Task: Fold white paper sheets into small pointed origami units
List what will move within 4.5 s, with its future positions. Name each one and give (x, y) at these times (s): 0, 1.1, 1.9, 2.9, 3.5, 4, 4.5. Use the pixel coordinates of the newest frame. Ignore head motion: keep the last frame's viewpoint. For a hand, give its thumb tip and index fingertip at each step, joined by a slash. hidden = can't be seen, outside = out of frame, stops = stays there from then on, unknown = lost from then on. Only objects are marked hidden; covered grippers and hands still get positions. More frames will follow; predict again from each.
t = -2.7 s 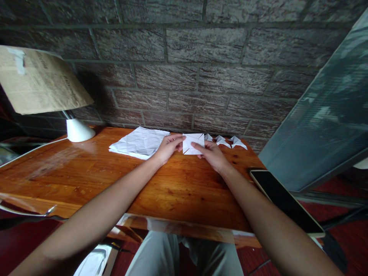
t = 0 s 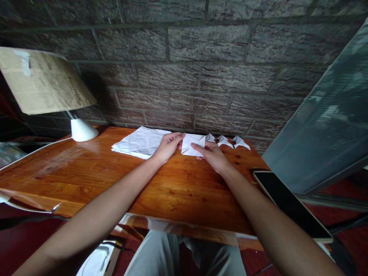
left hand: (186, 135)/(182, 144) (186, 136)/(183, 144) (188, 135)/(185, 144) (191, 137)/(190, 141) (193, 139)/(193, 140) (190, 136)/(190, 143) (189, 134)/(188, 142)

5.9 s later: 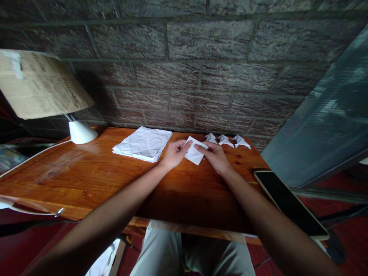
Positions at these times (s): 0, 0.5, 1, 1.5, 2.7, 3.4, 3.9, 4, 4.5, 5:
white folded paper square: (195, 150) (194, 146) (194, 146) (196, 143) (198, 158) stops
left hand: (194, 142)/(190, 151) (195, 141)/(193, 148) (196, 141)/(193, 147) (197, 142)/(193, 140) (201, 148)/(200, 150) (200, 150)/(200, 153) (202, 151)/(200, 154) (201, 151)/(199, 154) (201, 151)/(200, 154) (201, 152)/(199, 149)

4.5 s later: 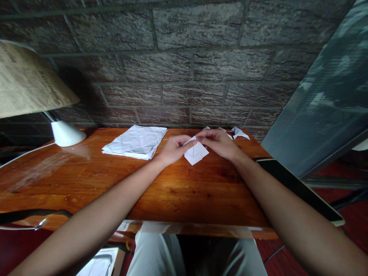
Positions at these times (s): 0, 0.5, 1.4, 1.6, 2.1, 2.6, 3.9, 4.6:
white folded paper square: (195, 151) (195, 150) (195, 149) (195, 150) (196, 148) (193, 142) (189, 141) (189, 132)
left hand: (199, 141)/(198, 146) (199, 143)/(196, 141) (199, 143)/(196, 142) (199, 144)/(196, 142) (200, 145)/(196, 145) (196, 140)/(189, 126) (196, 139)/(195, 134) (186, 136)/(194, 135)
right hand: (196, 139)/(194, 140) (196, 139)/(194, 139) (196, 137)/(194, 137) (196, 137)/(194, 138) (196, 135)/(196, 136) (197, 133)/(198, 134) (197, 131)/(195, 136) (199, 132)/(199, 128)

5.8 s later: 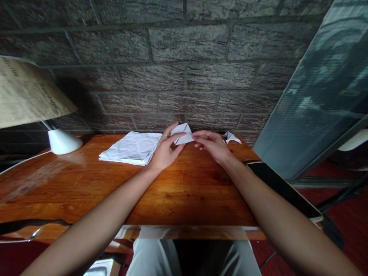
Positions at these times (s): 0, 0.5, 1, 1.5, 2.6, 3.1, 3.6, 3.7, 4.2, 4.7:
white folded paper square: (182, 134) (188, 143) (188, 144) (188, 144) (189, 146) (189, 147) (189, 148) (189, 148) (190, 151) (191, 151)
left hand: (183, 143)/(187, 135) (190, 144)/(187, 145) (190, 143)/(187, 146) (189, 143)/(186, 145) (190, 143)/(189, 147) (189, 145)/(185, 140) (190, 145)/(186, 142) (190, 146)/(187, 142) (192, 148)/(189, 147) (191, 149)/(190, 148)
right hand: (192, 138)/(192, 135) (193, 134)/(193, 136) (195, 135)/(191, 132) (194, 135)/(190, 132) (194, 135)/(194, 141) (192, 138)/(189, 137) (192, 139)/(190, 138) (192, 139)/(189, 138) (192, 141)/(192, 144) (192, 139)/(190, 143)

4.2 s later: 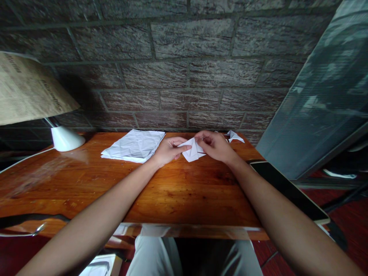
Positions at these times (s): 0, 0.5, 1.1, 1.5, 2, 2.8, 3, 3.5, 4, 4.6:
left hand: (194, 147)/(191, 146) (194, 148)/(192, 146) (196, 148)/(193, 148) (196, 147)/(193, 148) (196, 147)/(193, 149) (196, 147)/(193, 151) (195, 148)/(194, 148) (196, 151)/(193, 146) (193, 150)/(190, 135) (194, 149)/(192, 139)

